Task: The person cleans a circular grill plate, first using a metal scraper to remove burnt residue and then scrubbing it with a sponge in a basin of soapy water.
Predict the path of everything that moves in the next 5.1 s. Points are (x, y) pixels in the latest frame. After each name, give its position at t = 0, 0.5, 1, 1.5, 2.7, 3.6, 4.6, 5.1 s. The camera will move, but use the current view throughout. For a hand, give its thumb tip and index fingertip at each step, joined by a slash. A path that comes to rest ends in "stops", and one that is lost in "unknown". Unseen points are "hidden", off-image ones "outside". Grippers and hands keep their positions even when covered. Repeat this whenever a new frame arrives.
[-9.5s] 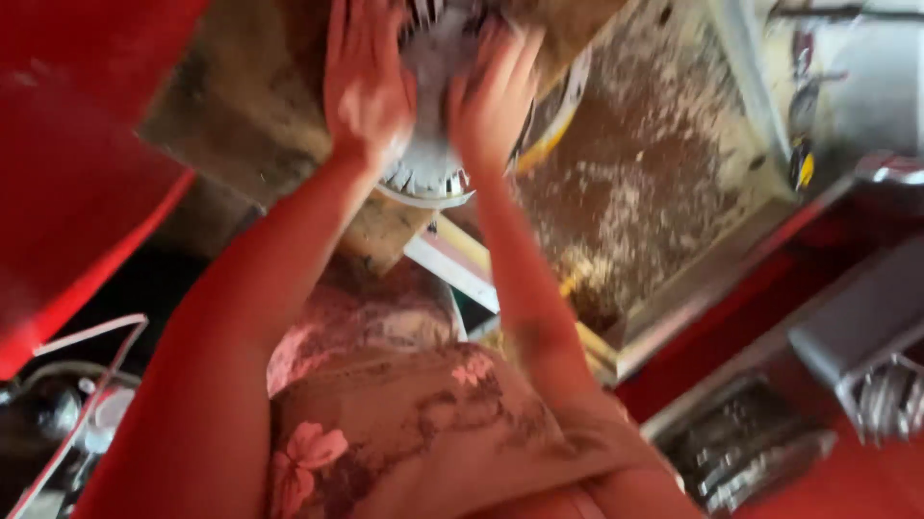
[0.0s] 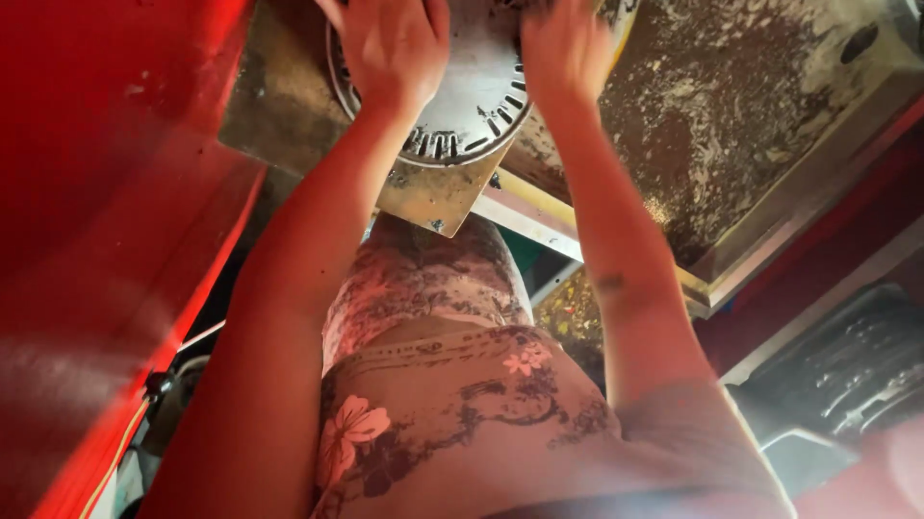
steel wool scrubber: hidden hidden (480, 101) (546, 50) (545, 77) (554, 61) (548, 68) (490, 105)

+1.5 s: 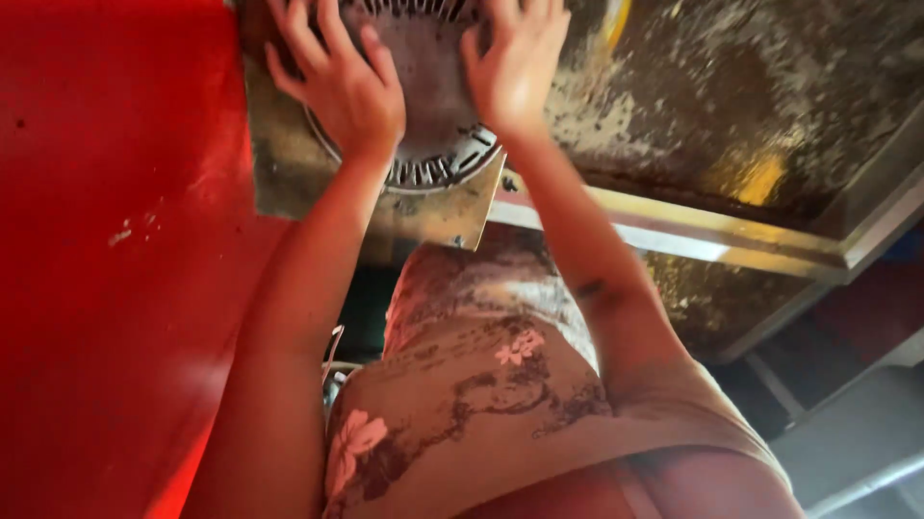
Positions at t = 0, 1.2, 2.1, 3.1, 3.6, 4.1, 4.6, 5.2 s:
round slotted metal grill plate: (413, 84) (412, 96) (405, 96) (400, 79) (393, 75) (398, 80) (389, 87) (387, 84)
steel wool scrubber: (497, 32) (500, 57) (502, 39) (487, 49) (457, 102) (472, 21) (454, 78) (492, 43)
left hand: (363, 29)/outside (369, 46)/outside (369, 51)/outside (364, 43)/outside (357, 35)/outside (360, 44)/outside (355, 46)/outside (352, 40)/outside
right hand: (461, 67)/(475, 19) (473, 80)/(497, 40) (463, 67)/(473, 47) (468, 59)/(482, 31) (445, 85)/(454, 48) (445, 51)/(449, 36) (437, 42)/(438, 23) (462, 25)/outside

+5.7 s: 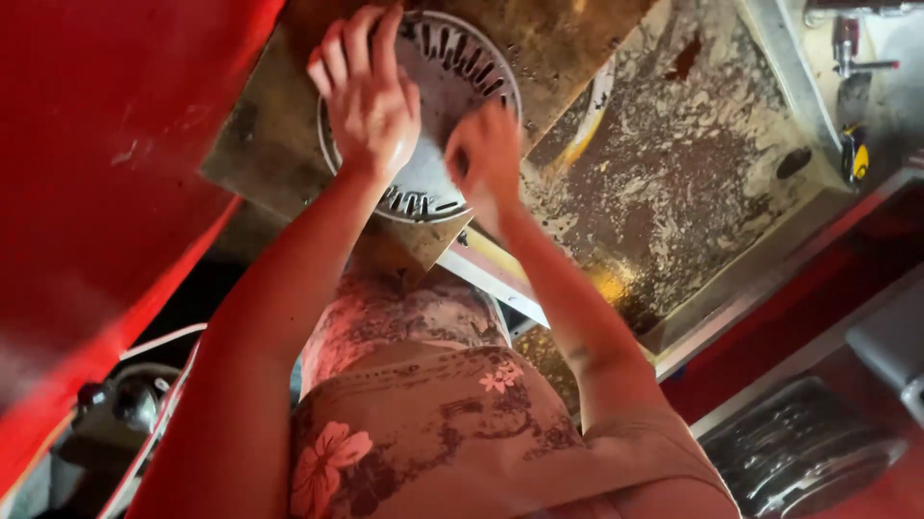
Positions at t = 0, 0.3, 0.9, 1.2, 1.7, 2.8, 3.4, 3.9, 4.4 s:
round slotted metal grill plate: (419, 117) (431, 121) (424, 123) (428, 124) (433, 119) (445, 116) (445, 106) (442, 112) (444, 121)
steel wool scrubber: (469, 159) (462, 162) (445, 157) (476, 101) (464, 109) (486, 56) (472, 112) (467, 101) (499, 27)
right hand: (458, 131)/(460, 127) (459, 129)/(464, 118) (457, 86)/(462, 77) (457, 96)/(476, 76) (462, 72)/(483, 45) (469, 54)/(477, 39) (461, 77)/(471, 54) (455, 85)/(459, 78) (482, 37)/(486, 27)

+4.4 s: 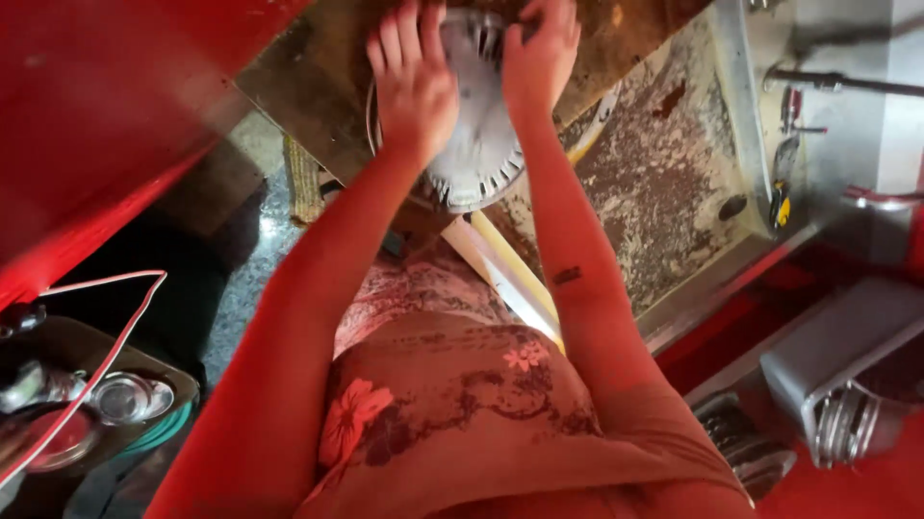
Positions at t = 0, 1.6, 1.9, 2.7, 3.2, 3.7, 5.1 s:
steel wool scrubber: (531, 32) (496, 36) (504, 38) (518, 52) (478, 25) (464, 89) (439, 33)
left hand: (441, 57)/(433, 5) (428, 53)/(418, 9) (430, 65)/(419, 19) (426, 68)/(405, 17) (417, 67)/(400, 8) (406, 35)/outside (373, 38)/(376, 22)
right hand: (512, 37)/(520, 28) (472, 24)/(489, 18) (486, 49)/(501, 31) (513, 55)/(525, 46) (467, 29)/(474, 20) (443, 78)/(454, 68) (417, 3)/outside

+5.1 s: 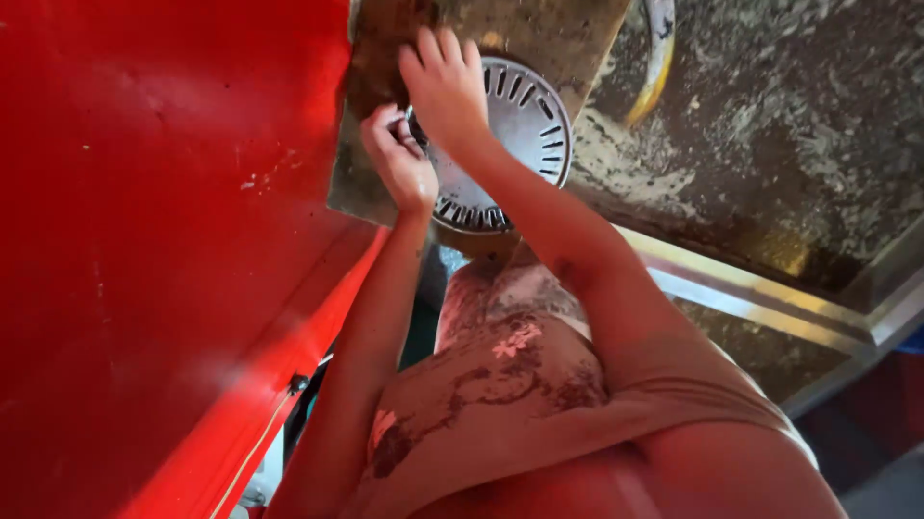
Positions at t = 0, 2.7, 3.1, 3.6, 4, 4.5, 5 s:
round slotted metal grill plate: (487, 144) (456, 178) (458, 169) (462, 175) (463, 157) (446, 143) (461, 129)
steel wool scrubber: (427, 95) (427, 162) (427, 162) (494, 199) (477, 225) (505, 161) (506, 76)
left hand: (402, 122)/(398, 110) (396, 164)/(382, 149) (409, 186)/(386, 165) (417, 177)/(391, 157) (439, 150)/(422, 113) (421, 138)/(388, 99) (456, 176)/(404, 155)
right hand: (413, 79)/(410, 50) (728, 385)/(832, 394) (462, 174)/(484, 126) (482, 193)/(480, 172) (467, 221)/(467, 220) (492, 150)/(504, 154) (494, 71)/(516, 59)

